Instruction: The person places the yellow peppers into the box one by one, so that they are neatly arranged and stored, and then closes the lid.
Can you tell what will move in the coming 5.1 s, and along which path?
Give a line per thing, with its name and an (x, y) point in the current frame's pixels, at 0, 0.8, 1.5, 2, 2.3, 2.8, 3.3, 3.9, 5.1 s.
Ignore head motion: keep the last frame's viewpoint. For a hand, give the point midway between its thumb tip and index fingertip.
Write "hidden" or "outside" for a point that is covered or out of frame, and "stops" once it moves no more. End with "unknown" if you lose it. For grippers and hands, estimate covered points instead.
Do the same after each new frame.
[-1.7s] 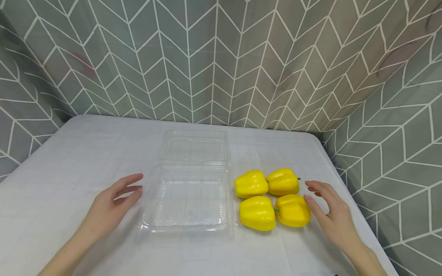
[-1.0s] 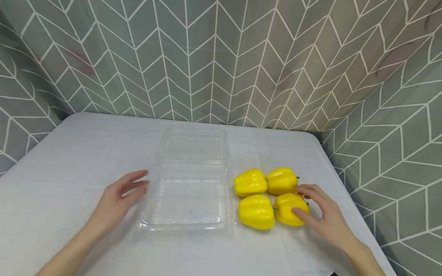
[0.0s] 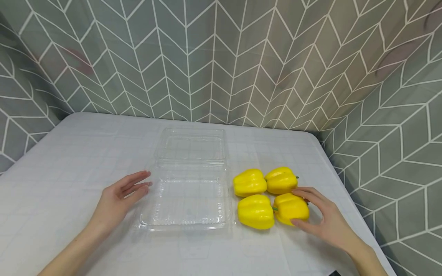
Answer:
yellow bell pepper: (291, 209) (292, 210) (293, 210) (297, 208) (296, 206) (296, 199) (277, 193) (257, 188) (220, 182)
right hand: (291, 209) (293, 211) (295, 210) (300, 208) (300, 206) (299, 197) (278, 192) (258, 185) (218, 181)

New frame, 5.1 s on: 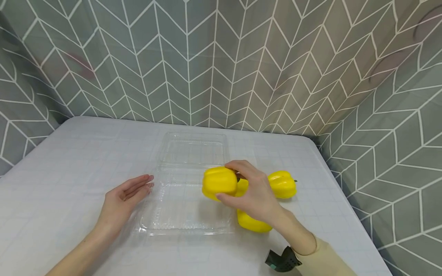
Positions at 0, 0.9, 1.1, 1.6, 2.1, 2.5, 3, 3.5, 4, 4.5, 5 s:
yellow bell pepper: (220, 184) (211, 195) (210, 198) (209, 201) (211, 201) (212, 195) (212, 192) stops
right hand: (218, 183) (208, 195) (207, 198) (205, 202) (210, 200) (212, 195) (213, 191) (213, 190) stops

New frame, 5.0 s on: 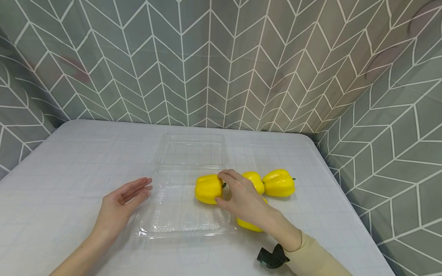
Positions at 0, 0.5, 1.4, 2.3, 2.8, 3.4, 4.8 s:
right hand: (214, 189) (214, 189) (219, 185) (229, 182) (239, 183) (249, 185) (272, 180)

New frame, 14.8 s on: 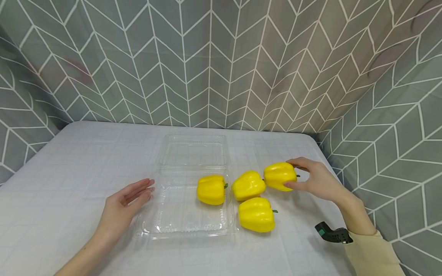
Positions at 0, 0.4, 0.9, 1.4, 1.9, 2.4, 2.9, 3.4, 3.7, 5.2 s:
yellow bell pepper: (280, 176) (280, 174) (278, 174) (277, 172) (277, 171) (274, 171) (269, 172) (265, 172) (260, 172) (235, 165)
right hand: (285, 175) (285, 172) (284, 172) (283, 171) (284, 170) (281, 170) (275, 171) (271, 171) (266, 171) (240, 165)

